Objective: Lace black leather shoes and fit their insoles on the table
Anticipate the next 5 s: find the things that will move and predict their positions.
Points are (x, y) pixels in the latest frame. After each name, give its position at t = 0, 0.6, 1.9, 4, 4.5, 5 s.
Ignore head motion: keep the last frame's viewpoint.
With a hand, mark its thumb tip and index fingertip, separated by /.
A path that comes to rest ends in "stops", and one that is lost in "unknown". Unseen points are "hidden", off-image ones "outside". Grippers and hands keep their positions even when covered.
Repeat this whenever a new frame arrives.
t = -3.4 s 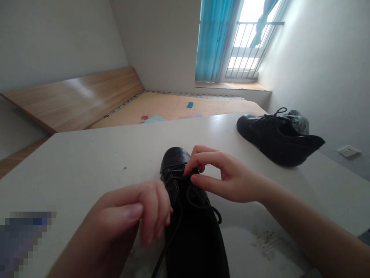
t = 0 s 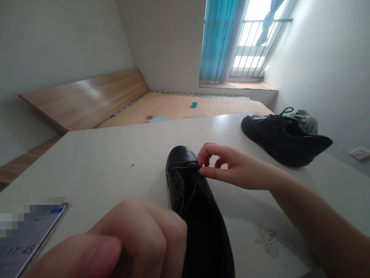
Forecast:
black leather shoe: (199, 216) (199, 219) (192, 215) (199, 218) (194, 224) (201, 220)
black shoelace: (190, 185) (194, 169) hidden (191, 179) (189, 183) (187, 187)
left hand: (147, 202)/(135, 234) (173, 174)/(178, 170) (168, 171)/(170, 176) unknown
right hand: (198, 172)/(202, 170) (202, 148)/(208, 154) unknown

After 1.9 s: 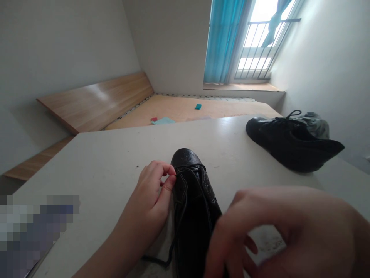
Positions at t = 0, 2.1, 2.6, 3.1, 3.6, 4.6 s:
black leather shoe: (195, 218) (201, 221) (197, 227) (204, 223) (205, 231) (203, 235)
black shoelace: hidden (194, 182) (192, 186) (190, 190) (182, 186) (195, 157)

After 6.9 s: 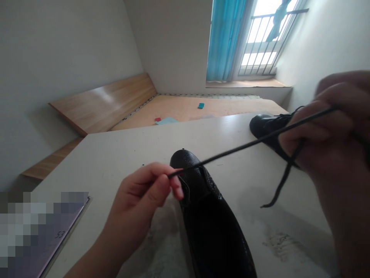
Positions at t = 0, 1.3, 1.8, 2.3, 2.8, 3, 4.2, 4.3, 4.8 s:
black leather shoe: (208, 216) (219, 232) (215, 222) (223, 237) (209, 223) (209, 223) (209, 223) (209, 223) (214, 224)
black shoelace: (249, 144) hidden hidden hidden hidden (167, 150) (89, 165) stops
left hand: (171, 175)/(177, 186) (211, 207)/(216, 203) (218, 231)/(217, 181) (213, 217)/(221, 238) (155, 154)/(158, 184) (147, 150)/(155, 160) unknown
right hand: (318, 97)/(335, 114) (243, 168)/(188, 185) (234, 198)/(179, 190) (246, 161)/(199, 179) (224, 125)/(216, 147) (209, 140)/(205, 155) (201, 149)/(198, 165) (200, 151)/(197, 167) (195, 159)/(196, 167)

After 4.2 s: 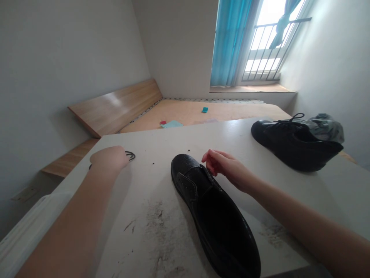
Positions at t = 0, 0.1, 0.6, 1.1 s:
right hand: (206, 149)/(203, 164) (205, 151)/(202, 165) (201, 158)/(201, 165) (207, 185)/(210, 204)

